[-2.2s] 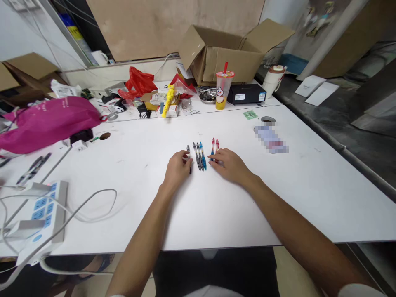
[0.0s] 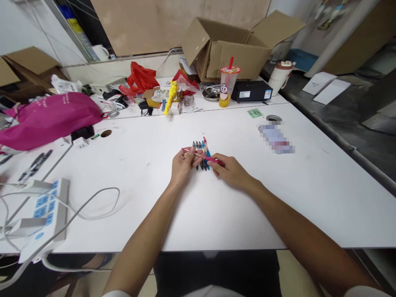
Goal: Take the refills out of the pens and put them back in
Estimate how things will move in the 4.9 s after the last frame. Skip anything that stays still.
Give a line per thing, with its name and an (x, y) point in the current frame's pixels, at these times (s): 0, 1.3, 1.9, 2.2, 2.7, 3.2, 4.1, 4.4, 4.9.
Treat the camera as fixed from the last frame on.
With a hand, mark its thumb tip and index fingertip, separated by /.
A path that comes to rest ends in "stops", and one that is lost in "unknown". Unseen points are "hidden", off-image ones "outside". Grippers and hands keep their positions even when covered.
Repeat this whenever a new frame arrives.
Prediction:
pink pen: (203, 156) (196, 152) (183, 151) (186, 152) (178, 151) (178, 150) (190, 153) (187, 152) (196, 154)
left hand: (195, 147)/(195, 150) (184, 149)/(185, 152) (179, 147)/(180, 150) (183, 147)/(183, 151) (174, 146)/(177, 149) (175, 144)/(179, 147) (189, 148)/(190, 151) (183, 146)/(185, 150) (189, 146)/(188, 151)
right hand: (210, 162)/(212, 170) (216, 154)/(215, 151) (230, 145)/(228, 142) (215, 155)/(214, 156) (220, 150)/(220, 154) (222, 148)/(221, 151) (218, 152)/(212, 152) (217, 156)/(214, 154) (215, 158)/(210, 155)

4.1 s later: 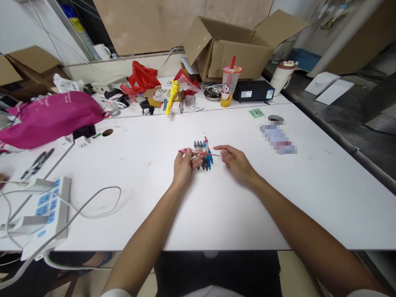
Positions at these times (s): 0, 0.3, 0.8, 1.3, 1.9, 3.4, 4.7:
pink pen: (192, 153) (188, 151) (198, 153) (203, 155) (202, 155) (202, 160) (220, 147)
left hand: (190, 147)/(192, 151) (185, 145)/(186, 149) (191, 146)/(189, 150) (201, 149)/(199, 152) (198, 147)/(196, 151) (197, 148)/(191, 142) (197, 152)/(199, 152)
right hand: (220, 152)/(214, 151) (218, 155)/(215, 153) (217, 157)/(212, 155) (215, 157)/(212, 159) (214, 158)/(213, 159) (209, 168)/(210, 178) (215, 165)/(207, 156)

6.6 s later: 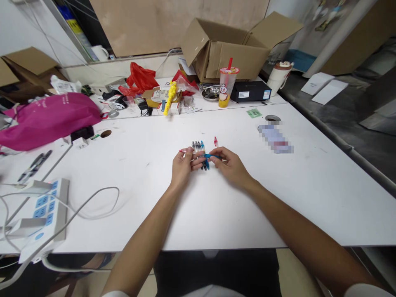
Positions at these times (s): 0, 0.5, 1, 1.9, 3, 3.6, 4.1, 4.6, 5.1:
pen with blue grip and pink top: (200, 155) (201, 154) (197, 152) (185, 151) (180, 150) (181, 151) (190, 152) (188, 151) (198, 152)
left hand: (192, 145)/(194, 151) (193, 146)/(193, 152) (184, 145)/(188, 152) (184, 144)/(184, 150) (176, 144)/(179, 148) (180, 144)/(181, 148) (190, 146)/(189, 151) (185, 146)/(183, 146) (190, 146)/(188, 147)
right hand: (211, 157)/(210, 156) (212, 156)/(212, 151) (214, 154)/(214, 151) (215, 152)/(216, 157) (221, 150)/(220, 148) (220, 151)/(218, 150) (215, 155)/(214, 155) (217, 154)/(215, 153) (214, 159)/(208, 154)

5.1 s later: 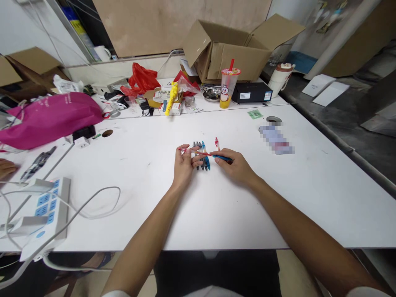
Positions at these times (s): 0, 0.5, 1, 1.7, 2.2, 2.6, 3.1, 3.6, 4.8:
pen with blue grip and pink top: (199, 153) (203, 155) (201, 155) (197, 159) (201, 155) (216, 150) (216, 151) (215, 146) (215, 146)
left hand: (191, 147)/(189, 148) (196, 149)/(193, 148) (194, 147)/(191, 150) (190, 146)/(185, 140) (199, 150)/(188, 138) (190, 145)/(190, 160) (185, 145)/(189, 160) (190, 153)/(190, 152) (197, 148)/(196, 153)
right hand: (215, 159)/(209, 155) (212, 160)/(212, 158) (213, 158)/(213, 163) (217, 153)/(216, 159) (209, 167)/(219, 177) (218, 160)/(225, 171) (219, 158)/(213, 159) (209, 168)/(202, 159) (211, 161)/(212, 171)

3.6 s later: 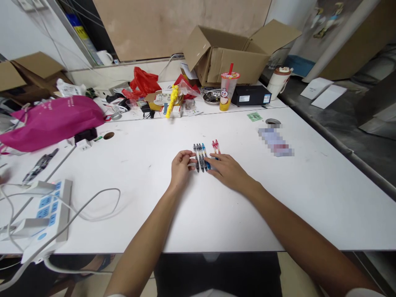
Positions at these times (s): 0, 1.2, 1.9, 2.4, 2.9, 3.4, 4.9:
blue pen: (206, 157) (201, 157) (200, 157) (202, 157) (186, 154) (187, 153) (181, 151)
left hand: (191, 155)/(191, 154) (197, 150)/(197, 155) (196, 149)/(195, 153) (195, 148)/(195, 153) (180, 148)/(183, 153) (184, 146)/(186, 151) (178, 145)/(182, 150)
right hand: (209, 170)/(203, 161) (211, 163)/(212, 173) (213, 160)/(211, 157) (213, 161)/(211, 160) (223, 151)/(223, 150) (216, 157)/(214, 156) (221, 152)/(220, 155)

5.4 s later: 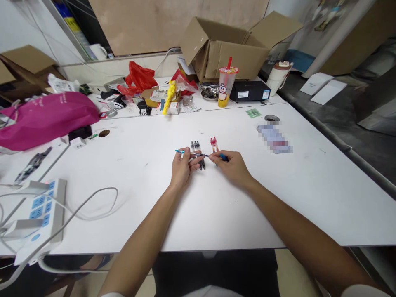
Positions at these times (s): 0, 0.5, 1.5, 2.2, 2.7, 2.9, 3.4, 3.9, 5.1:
blue pen: (188, 153) (183, 151) (201, 154) (199, 155) (197, 155) (196, 155) (191, 158) (207, 146) (210, 152)
left hand: (189, 145)/(189, 151) (182, 144)/(183, 149) (194, 147)/(193, 152) (193, 147)/(191, 150) (193, 147)/(192, 150) (193, 147)/(192, 148) (186, 146)/(180, 138) (188, 146)/(187, 142) (199, 156)/(204, 157)
right hand: (211, 157)/(210, 159) (213, 157)/(210, 154) (211, 160)/(208, 151) (210, 160)/(209, 158) (209, 159)/(209, 166) (207, 160)/(209, 166) (215, 152)/(212, 155) (209, 161)/(220, 175) (213, 166)/(204, 158)

